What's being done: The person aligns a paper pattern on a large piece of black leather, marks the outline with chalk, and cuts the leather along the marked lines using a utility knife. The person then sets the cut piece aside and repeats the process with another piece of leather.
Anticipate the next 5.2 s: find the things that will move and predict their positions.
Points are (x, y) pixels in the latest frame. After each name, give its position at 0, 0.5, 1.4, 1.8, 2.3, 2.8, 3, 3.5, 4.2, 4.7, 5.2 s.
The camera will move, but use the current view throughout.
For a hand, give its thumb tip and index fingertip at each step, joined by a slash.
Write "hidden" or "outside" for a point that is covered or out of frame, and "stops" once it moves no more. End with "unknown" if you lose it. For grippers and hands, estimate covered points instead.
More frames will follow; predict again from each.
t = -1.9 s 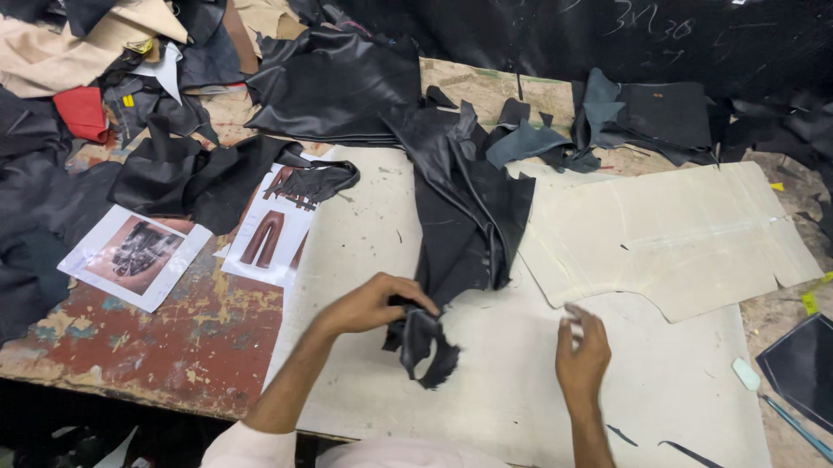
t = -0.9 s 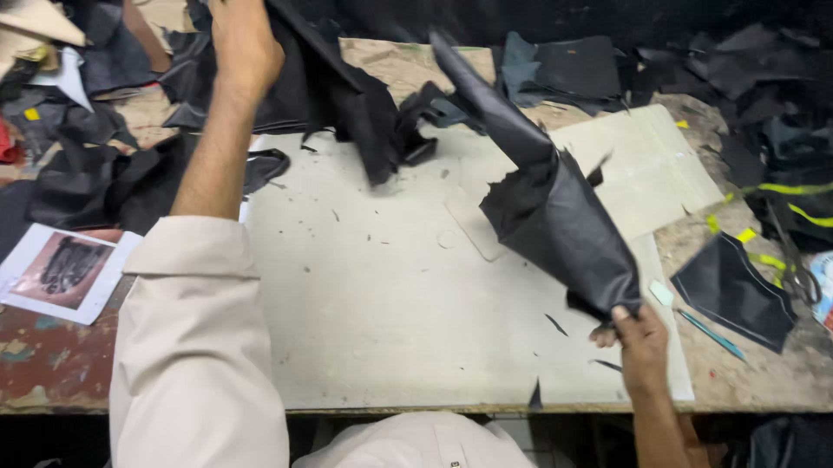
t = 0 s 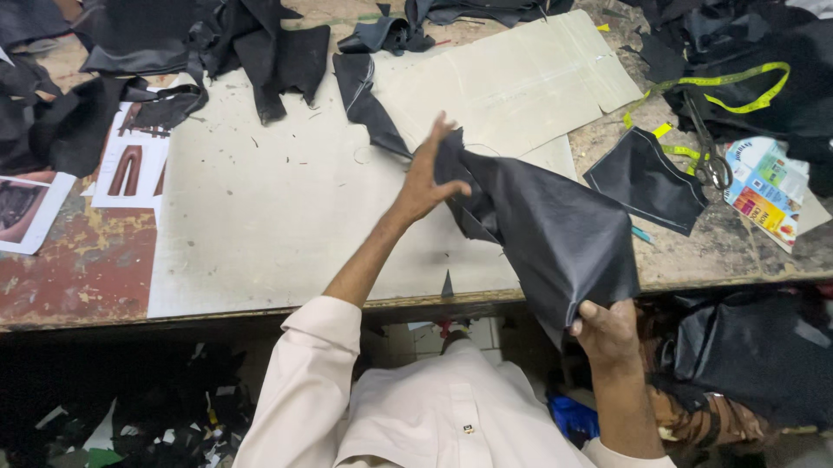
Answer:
long irregular black leather piece: (560, 234) (553, 240) (333, 197) (329, 198) (338, 199) (329, 198) (326, 193) (313, 186) stops
five-sided cut leather panel: (647, 181) (647, 181) (647, 181) (647, 181) (647, 181) (647, 181) (647, 181) (647, 181) (652, 180) (533, 147) (364, 301)
left hand: (470, 195)/(445, 126) (394, 237)/(390, 227) (110, 194)/(103, 185) (299, 237)/(274, 223) (311, 263)/(311, 253) (344, 215)/(320, 190) (387, 219)/(353, 193) (403, 241)/(391, 203) (360, 265)/(348, 226) (319, 244)/(313, 207) (333, 257)/(345, 251)
right hand: (582, 302)/(578, 262) (821, 223)/(791, 199) (373, 255)/(389, 256) (457, 240)/(476, 239) (482, 243)/(482, 233) (486, 261)/(479, 255) (491, 270)/(485, 259) (635, 201)/(648, 186) (580, 172)/(602, 168) (513, 183)/(506, 171) (378, 308)/(383, 282)

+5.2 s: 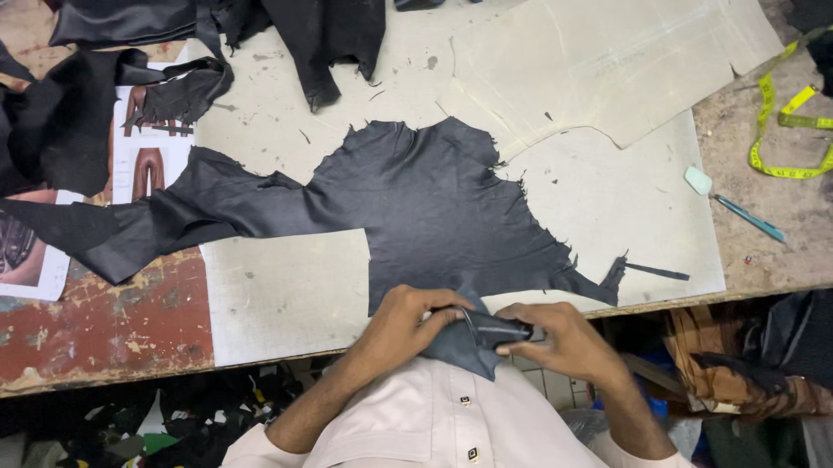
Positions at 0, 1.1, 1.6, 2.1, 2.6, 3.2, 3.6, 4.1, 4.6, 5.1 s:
five-sided cut leather panel: (471, 338) (454, 249) (452, 246) (453, 246) (425, 254) (440, 241) (446, 236) (452, 232) stops
large cream paper pattern: (605, 65) (605, 65) (605, 65) (605, 65) (605, 65) (605, 65) (603, 68) (609, 62) (616, 80) (616, 80)
left hand: (458, 313)/(470, 302) (403, 244)/(404, 215) (395, 240)/(396, 210) (399, 230)/(396, 206) (392, 285)/(390, 270) (462, 225)/(456, 190) (483, 239)/(466, 184) (490, 240)/(472, 184) stops
right hand: (502, 358)/(499, 320) (512, 280)/(507, 253) (520, 286)/(516, 267) (523, 291)/(518, 272) (443, 278)/(467, 246) (471, 241)/(470, 215) (533, 175)/(528, 150) (543, 94)/(523, 76) (516, 250)/(497, 235) (511, 309)/(492, 289)

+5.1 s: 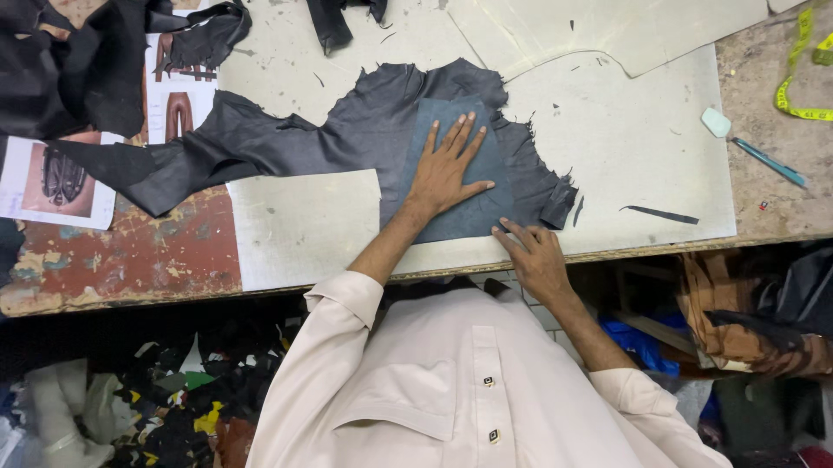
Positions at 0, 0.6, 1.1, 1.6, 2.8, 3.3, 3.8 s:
teal utility knife: (771, 162) (771, 162) (771, 162) (760, 156) (520, 130) (488, 108) (503, 154)
left hand: (496, 188)/(484, 128) (494, 189)/(483, 127) (492, 188)/(482, 127) (494, 189)/(481, 125) (496, 183)/(476, 109) stops
right hand: (514, 250)/(496, 229) (531, 243)/(527, 224) (586, 235)/(580, 215) (770, 163)/(774, 130) (520, 142)/(520, 118) (486, 121)/(483, 97) (503, 164)/(498, 139)

